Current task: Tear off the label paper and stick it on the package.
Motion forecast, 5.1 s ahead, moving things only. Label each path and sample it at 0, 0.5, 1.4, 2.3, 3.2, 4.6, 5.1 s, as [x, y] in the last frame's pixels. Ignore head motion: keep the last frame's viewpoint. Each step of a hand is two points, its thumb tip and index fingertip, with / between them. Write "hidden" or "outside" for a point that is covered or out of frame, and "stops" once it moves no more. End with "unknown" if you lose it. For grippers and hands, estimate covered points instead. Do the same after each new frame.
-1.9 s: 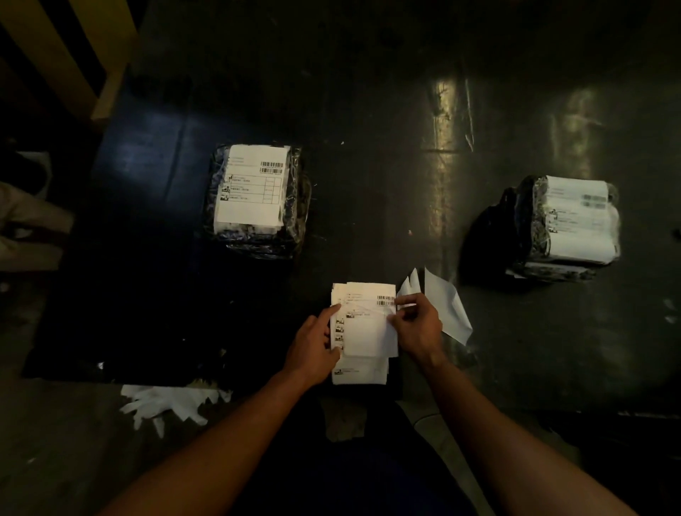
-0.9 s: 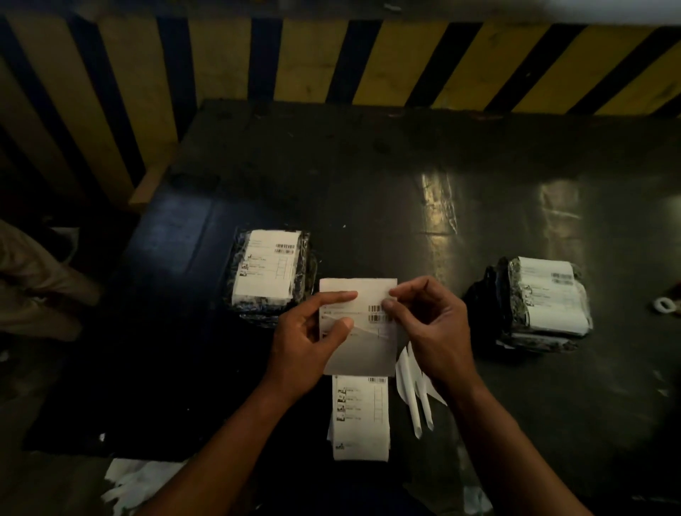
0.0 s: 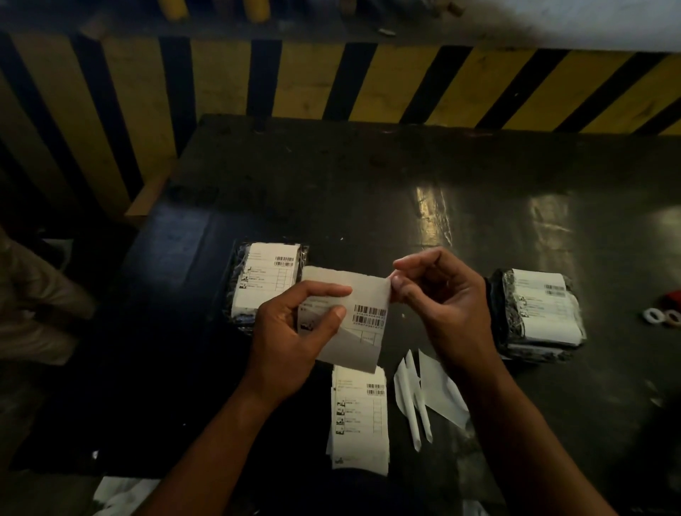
white shipping label with one item row: [344, 319] [346, 319] [375, 316] [357, 310] [331, 317] [381, 366] [366, 358]
blank white backing paper: hidden hidden [376, 333] [374, 329] [404, 328] [441, 383] [441, 383]
left hand: [342, 309]/[345, 291] [341, 308]/[343, 291] [376, 322]/[367, 290] [340, 304]/[347, 286] [301, 319]/[293, 295] [372, 364]/[364, 327] [350, 345]/[336, 326]
right hand: [397, 282]/[399, 271] [398, 285]/[398, 270] [375, 307]/[386, 291] [375, 308]/[371, 292] [434, 336]/[443, 314] [396, 377]/[397, 360] [376, 352]/[383, 331]

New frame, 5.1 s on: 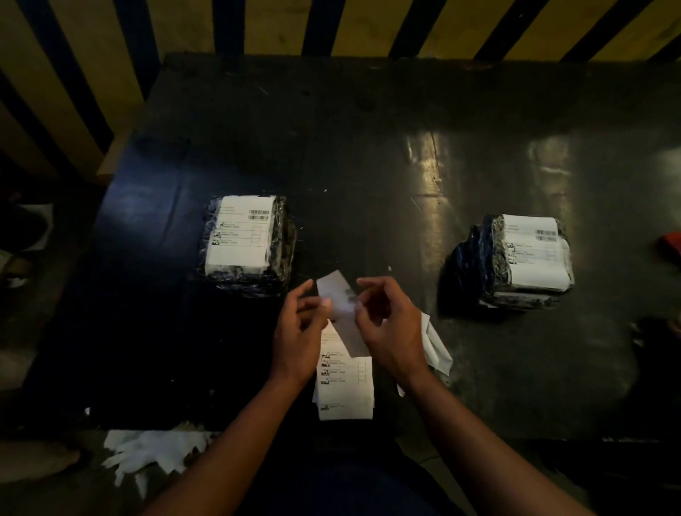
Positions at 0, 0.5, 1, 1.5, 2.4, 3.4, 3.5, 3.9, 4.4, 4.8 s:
white shipping label with one item row: [343, 311] [329, 295] [284, 271] [248, 238] stops
left hand: [327, 299]/[313, 280] [303, 293]/[295, 276] [253, 267]/[249, 259] [223, 238]/[223, 215] [226, 230]/[225, 210] [236, 254]/[227, 217] [235, 254]/[228, 218] [236, 253]/[229, 219] [227, 250]/[227, 218] [228, 250]/[227, 218]
right hand: [353, 305]/[360, 283] [345, 284]/[355, 264] [304, 261]/[309, 252] [262, 233]/[265, 217] [253, 228]/[260, 208] [256, 227]/[272, 196] [251, 227]/[259, 200] [272, 247]/[272, 226] [269, 274]/[270, 249] [258, 293]/[259, 258]

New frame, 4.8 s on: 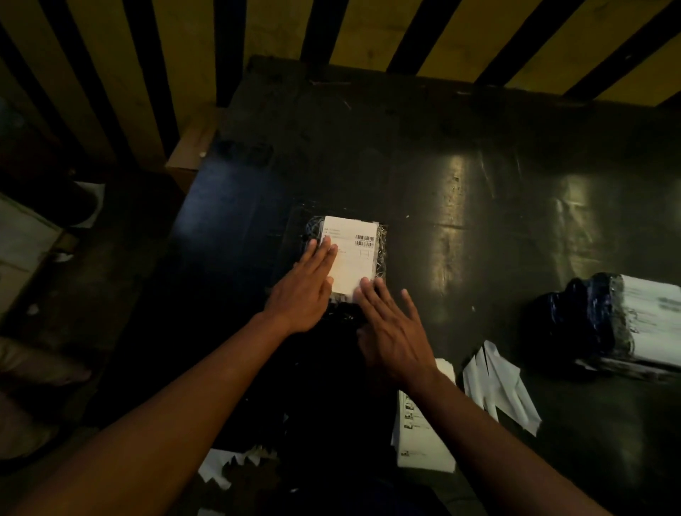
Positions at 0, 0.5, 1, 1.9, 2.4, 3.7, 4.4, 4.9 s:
white shipping label with one item row: [348, 257] [348, 257] [348, 257] [348, 257] [345, 259] [494, 288] [526, 303] [524, 304]
black plastic-wrapped package: [347, 261] [347, 261] [347, 261] [347, 261] [345, 261] [514, 290] [566, 306] [562, 322]
left hand: [331, 276]/[331, 242] [307, 322]/[313, 276] [308, 302]/[318, 260] [347, 250]/[350, 216] [330, 277]/[323, 229] [468, 315]/[464, 271] [455, 331]/[450, 297] [405, 416]/[407, 379]
right hand: [363, 328]/[361, 289] [360, 322]/[362, 276] [359, 319]/[361, 273] [358, 318]/[363, 272] [361, 282]/[380, 244] [503, 316]/[518, 278] [519, 345]/[526, 313] [446, 407]/[458, 395]

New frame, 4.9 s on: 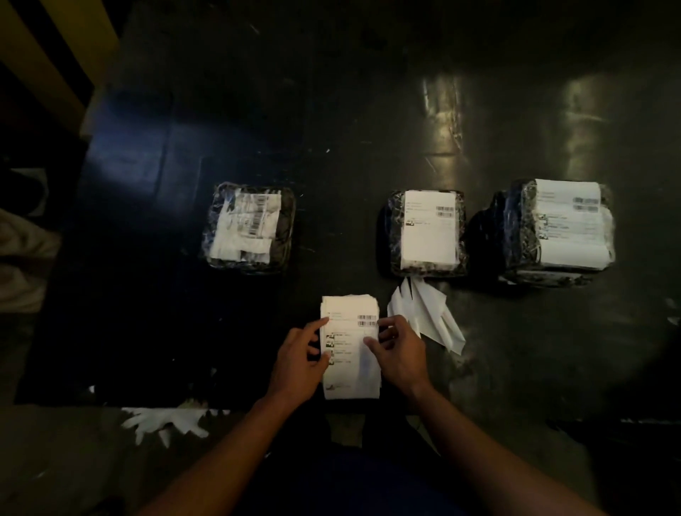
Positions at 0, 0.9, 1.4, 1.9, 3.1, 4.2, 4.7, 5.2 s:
white shipping label with several item rows: [351, 338] [355, 337] [376, 326] [357, 310] [292, 235] [297, 246] [302, 248] [337, 239]
left hand: [326, 355]/[327, 320] [333, 357]/[332, 317] [333, 351]/[329, 309] [347, 293]/[339, 254] [277, 215]/[276, 185] [282, 217]/[290, 194] [291, 223]/[298, 200] [337, 245]/[326, 205]
right hand: [364, 340]/[377, 328] [370, 336]/[371, 324] [388, 322]/[388, 308] [384, 309]/[382, 294] [353, 190]/[355, 177] [344, 197]/[349, 179] [340, 214]/[351, 195] [331, 225]/[348, 209]

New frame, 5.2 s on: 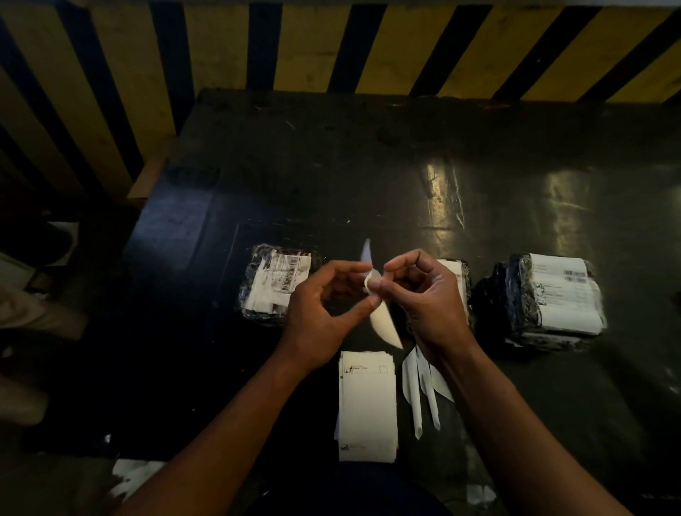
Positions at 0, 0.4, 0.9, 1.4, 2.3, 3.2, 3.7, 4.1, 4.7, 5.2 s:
white shipping label with several item rows: [373, 295] [366, 298] [345, 299] [335, 305] [372, 366] [337, 350] [332, 320] [305, 300] [280, 278] [281, 280]
blank white backing paper: [382, 313] [388, 316] [383, 317] [404, 321] [436, 371] [445, 369] stops
left hand: [376, 299]/[367, 267] [349, 287]/[335, 261] [323, 295]/[327, 276] [299, 302]/[295, 284] [346, 347]/[350, 327] [334, 327]/[313, 293] [308, 323]/[299, 297] [281, 298]/[270, 278] [258, 279]/[262, 264] [261, 281]/[265, 269]
right hand: [372, 282]/[385, 270] [382, 284]/[390, 275] [390, 301]/[387, 286] [427, 329]/[438, 307] [436, 391]/[430, 374] [341, 355]/[346, 325] [352, 311]/[362, 297] [329, 299]/[328, 288] [296, 279]/[300, 262] [293, 279]/[299, 262]

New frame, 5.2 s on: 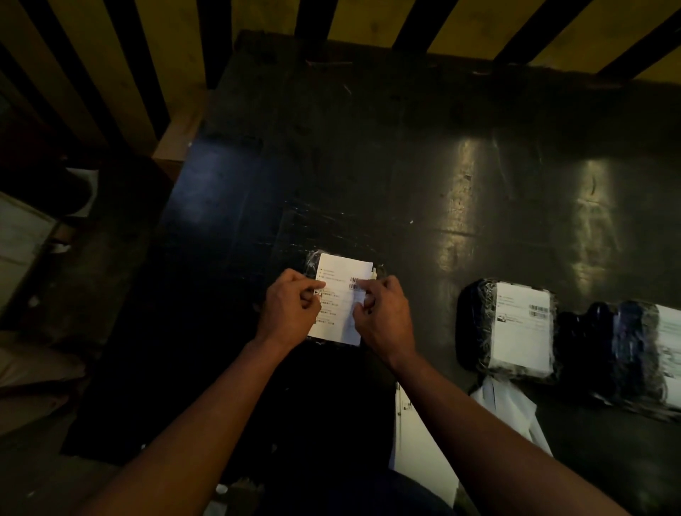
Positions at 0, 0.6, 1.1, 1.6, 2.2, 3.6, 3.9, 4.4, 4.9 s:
left hand: [316, 298]/[322, 283] [325, 320]/[330, 286] [325, 320]/[326, 283] [325, 321]/[326, 283] [325, 319]/[327, 282] [321, 351]/[327, 309] [320, 338]/[330, 300] [329, 315]/[336, 276] [329, 285]/[331, 248]
right hand: [356, 300]/[362, 279] [341, 332]/[339, 300] [351, 297]/[375, 262] [351, 326]/[356, 293] [353, 355]/[356, 315] [345, 382]/[349, 329] [343, 377]/[349, 326] [344, 378]/[349, 328] [345, 370]/[347, 327]

